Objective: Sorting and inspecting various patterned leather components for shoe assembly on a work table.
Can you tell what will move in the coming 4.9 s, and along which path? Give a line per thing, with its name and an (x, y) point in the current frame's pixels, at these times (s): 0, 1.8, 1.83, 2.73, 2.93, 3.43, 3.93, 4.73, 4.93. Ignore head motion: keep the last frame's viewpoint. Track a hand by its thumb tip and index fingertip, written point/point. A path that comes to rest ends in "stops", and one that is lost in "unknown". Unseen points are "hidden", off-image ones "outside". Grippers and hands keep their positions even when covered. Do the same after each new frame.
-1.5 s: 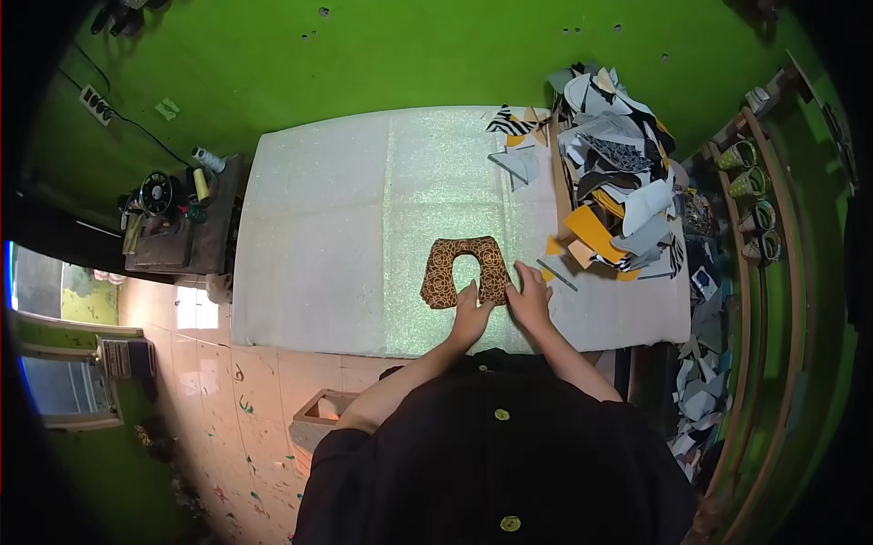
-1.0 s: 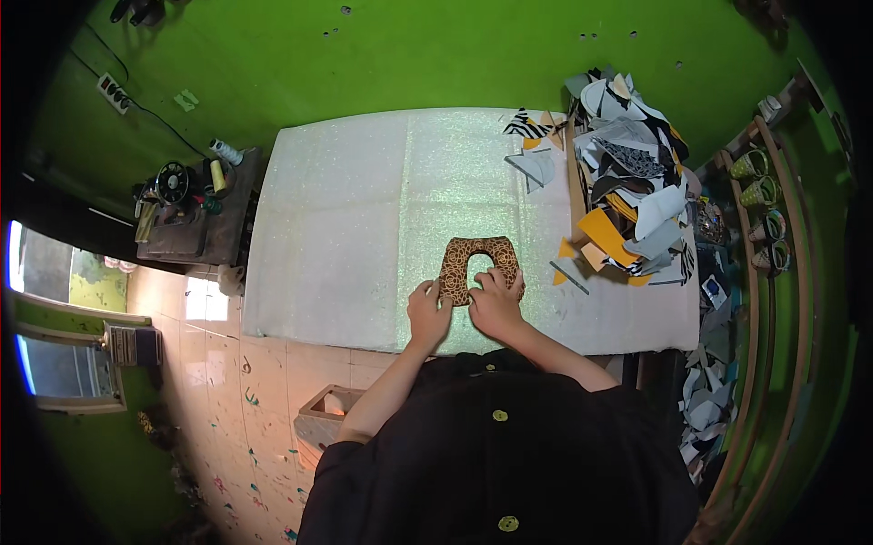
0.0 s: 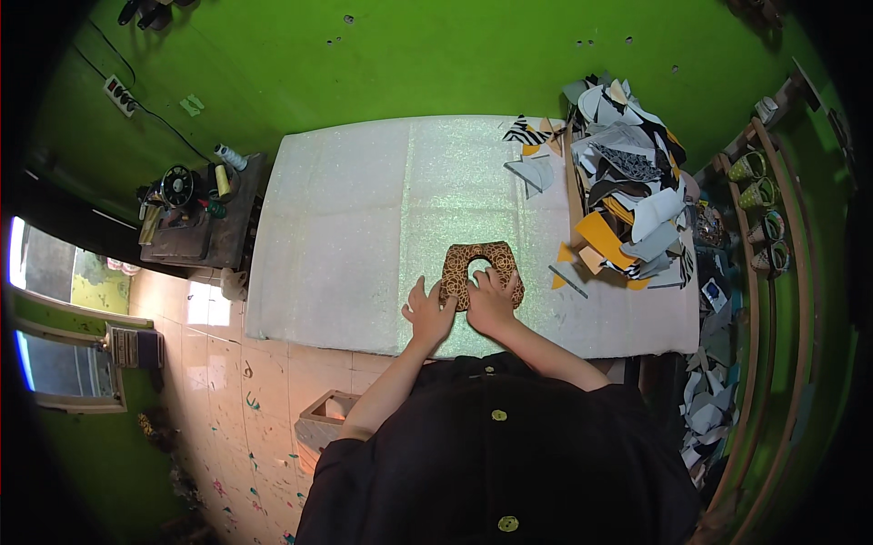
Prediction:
stack of U-shaped leopard-print pieces: (482, 256) (483, 255) (483, 255) (479, 254) (478, 255) (473, 254) (447, 231) (446, 121) (442, 118)
left hand: (454, 300)/(439, 284) (488, 285)/(488, 295) (489, 286)/(489, 296) (471, 287)/(448, 272) (472, 285)/(450, 270) (468, 286)/(441, 263) (439, 260)/(416, 234) (436, 147)/(418, 125) (432, 140)/(412, 118)
right hand: (475, 304)/(473, 289) (524, 269)/(522, 282) (523, 269)/(522, 283) (491, 287)/(514, 267) (489, 290)/(512, 269) (490, 287)/(510, 261) (467, 261)/(488, 241) (457, 151)/(479, 135) (456, 142)/(481, 123)

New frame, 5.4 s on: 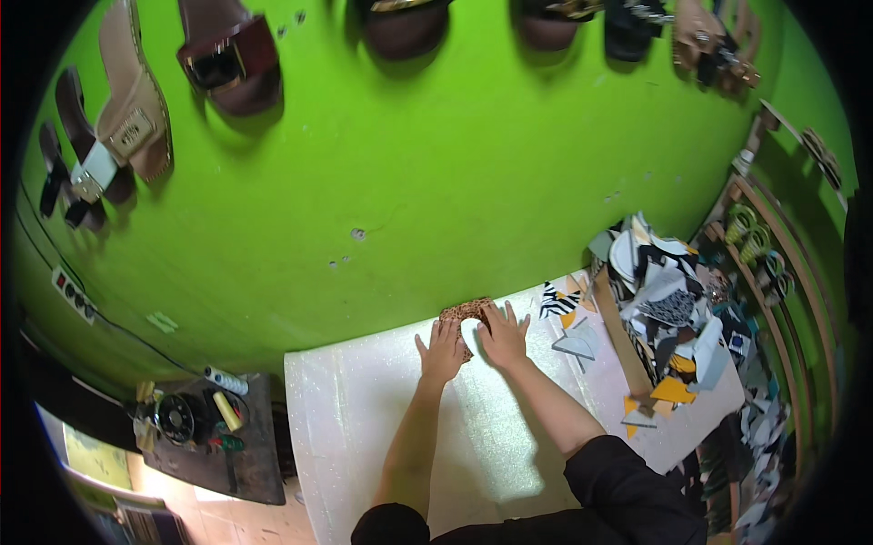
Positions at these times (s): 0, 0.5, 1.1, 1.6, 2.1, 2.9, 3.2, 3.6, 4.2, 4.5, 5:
stack of U-shaped leopard-print pieces: (467, 312) (487, 321) stops
half-moon leopard-print piece: hidden hidden (729, 378) (749, 384) (719, 434) (652, 465) (662, 466) (694, 474) stops
half-moon leopard-print piece: hidden hidden hidden hidden hidden hidden hidden hidden hidden (704, 331) (645, 457)
small zebra-print piece: hidden hidden hidden hidden hidden hidden hidden hidden (630, 431) (651, 428) (651, 428)
left hand: (459, 342)/(453, 323) (478, 416)/(480, 414) (645, 374)/(634, 356) (636, 378)/(627, 375) (606, 452)/(582, 434) (583, 466)/(582, 457) (587, 464)/(586, 456) (610, 440)/(608, 428) (621, 433)/(624, 426) (642, 433)/(645, 418) (614, 446)/(616, 430)
right hand: (482, 333)/(489, 312) (543, 405)/(545, 399) (688, 374)/(691, 371) (695, 378)/(696, 374) (623, 435)/(621, 429) (604, 456)/(598, 453) (647, 416)/(644, 409) (671, 332)/(669, 326) (685, 327)/(684, 324) (702, 313)/(701, 308) (656, 450)/(650, 451)

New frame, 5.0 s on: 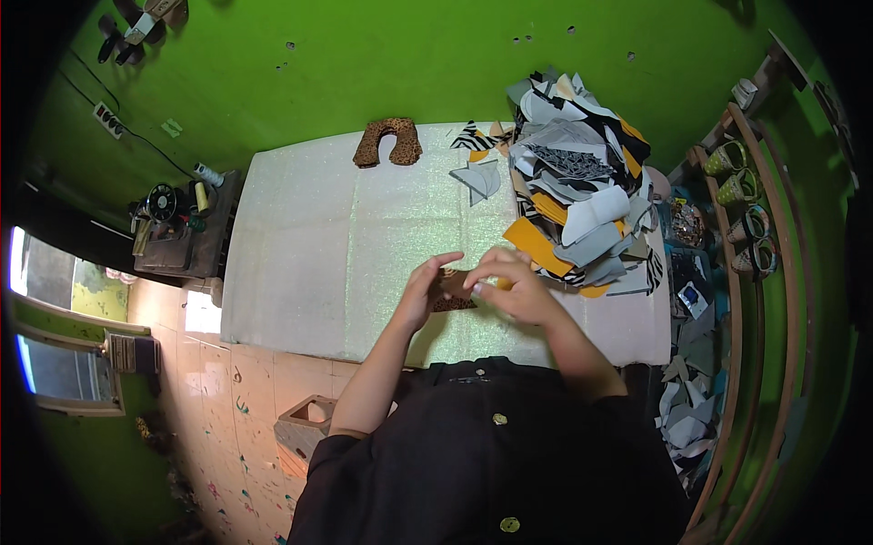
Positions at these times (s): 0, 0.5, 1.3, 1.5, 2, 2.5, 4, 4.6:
half-moon leopard-print piece: (454, 283) (445, 290) (448, 300) (451, 298) (463, 303) (463, 303) (450, 303) (450, 302)
half-moon leopard-print piece: hidden hidden hidden hidden hidden (535, 149) (450, 298) (449, 300)
left hand: (436, 261)/(460, 258) (429, 293)/(426, 292) (434, 308)/(427, 306) (438, 305)/(436, 297) (465, 269)/(465, 262) (465, 260)/(464, 250) (434, 305)/(422, 290) (437, 309)/(432, 294)
right hand: (478, 290)/(472, 288) (462, 293)/(467, 277) (468, 302)/(468, 294) (467, 298)/(466, 293) (541, 174)/(532, 165) (546, 137)/(540, 135) (471, 305)/(479, 306) (467, 314)/(467, 308)

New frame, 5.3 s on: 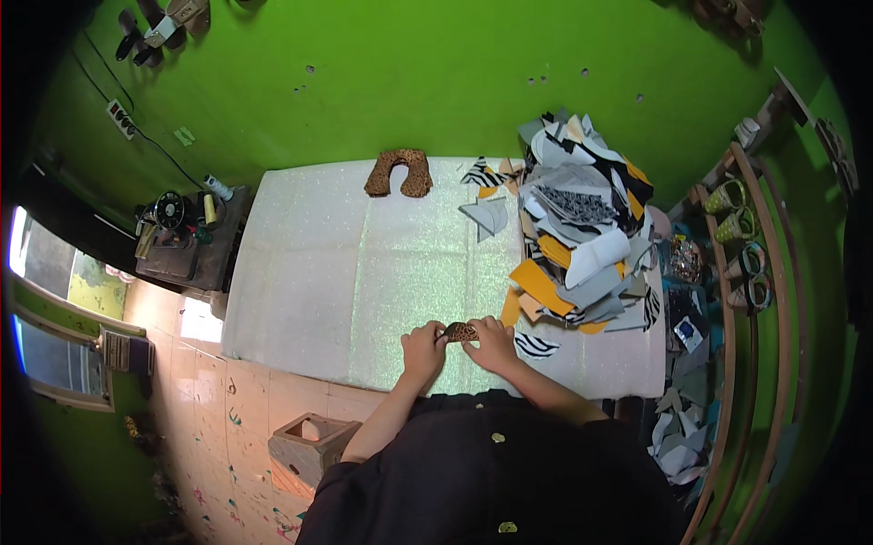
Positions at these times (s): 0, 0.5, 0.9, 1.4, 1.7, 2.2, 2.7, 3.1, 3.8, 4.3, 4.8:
half-moon leopard-print piece: (461, 332) (430, 294) (400, 232) (394, 220) (394, 207) hidden hidden hidden hidden hidden hidden
half-moon leopard-print piece: (461, 332) (430, 294) (400, 233) (394, 220) (394, 208) hidden hidden hidden hidden hidden hidden
half-moon leopard-print piece: (461, 331) (429, 291) (399, 229) (393, 216) (394, 204) stops
bunch of mixed leather cutouts: (580, 215) (580, 215) (580, 215) (580, 215) (580, 215) (570, 210) (571, 206) (582, 201) (565, 216) (563, 214) (568, 233)
left hand: (445, 340)/(442, 331) (418, 296)/(412, 287) (388, 235)/(380, 224) (381, 221)/(370, 213) (377, 215)/(361, 203) (416, 237)/(397, 218) (471, 247)/(455, 223) (491, 249)/(480, 228) (528, 205)/(520, 185) (550, 240)/(556, 232) (555, 263)/(561, 242)
right hand: (465, 347)/(469, 325) (443, 300)/(447, 298) (413, 237)/(418, 239) (408, 222)/(413, 222) (408, 221)/(417, 210) (571, 217)/(577, 207) (570, 206)/(575, 203) (617, 184)/(615, 180) (590, 227)/(585, 223) (573, 217)/(573, 191) (587, 233)/(584, 228)

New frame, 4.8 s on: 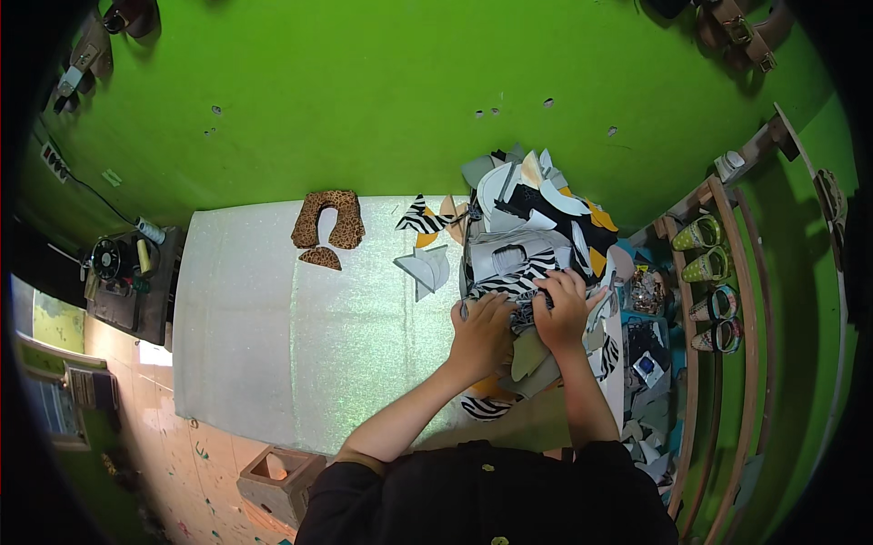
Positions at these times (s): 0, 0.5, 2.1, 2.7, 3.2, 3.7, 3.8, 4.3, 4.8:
bunch of mixed leather cutouts: (518, 286) (521, 273) (525, 263) (528, 252) (526, 243) (526, 254) (528, 253) (543, 255) (526, 257)
brown leopard-print piece: hidden hidden hidden hidden hidden (516, 173) (516, 173) (539, 184) (496, 166)
left hand: (503, 330)/(509, 308) (489, 262)/(478, 245) (494, 207)/(471, 191) (493, 257)/(519, 243) (486, 195)/(478, 186) (528, 229)/(530, 229) (518, 206)/(521, 205) (532, 196)/(536, 176) (493, 175)/(497, 168)
right hand: (540, 294)/(537, 287) (537, 295)/(534, 280) (562, 287)/(552, 279) (550, 237)/(567, 210) (535, 241)/(567, 203) (551, 221)/(565, 205) (562, 227)/(569, 216) (566, 253)/(564, 250) (559, 252)/(557, 249)

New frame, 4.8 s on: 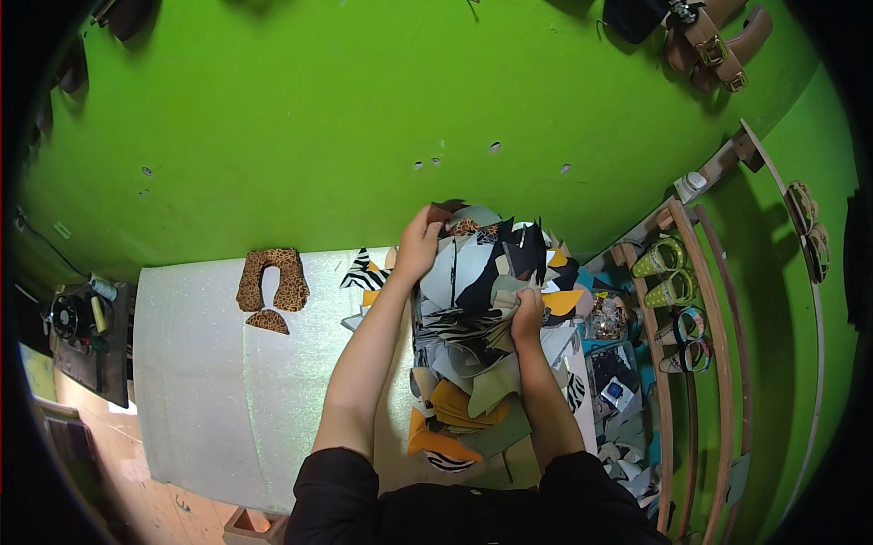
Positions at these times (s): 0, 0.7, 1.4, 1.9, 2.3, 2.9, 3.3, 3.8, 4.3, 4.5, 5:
brown leopard-print piece: (442, 214) (382, 368) stops
dark-backed leopard-print piece: hidden hidden (467, 289) (451, 270) (422, 294) (389, 341) stops
curved leopard-print piece: (465, 228) (465, 228) (465, 228) (465, 228) (465, 228) (467, 225) (470, 225) (472, 224) (411, 225) (405, 233) (472, 241)
left hand: (440, 224)/(443, 216) (490, 267)/(477, 239) (449, 286)/(455, 284) (435, 281)/(439, 278) (408, 312)/(413, 306) (453, 230)/(454, 222) (459, 221)/(458, 220) (435, 217)/(428, 221) (469, 230)/(474, 216) (461, 232)/(460, 225) (470, 215)/(468, 232)
right hand: (515, 297)/(512, 293) (509, 298)/(506, 294) (513, 286)/(507, 282) (512, 289)/(506, 284) (513, 285)/(504, 284) (521, 286)/(543, 265) (526, 291)/(545, 268) (518, 295)/(535, 271) (518, 290)/(536, 265) (515, 288)/(533, 264) (496, 284)/(540, 250)

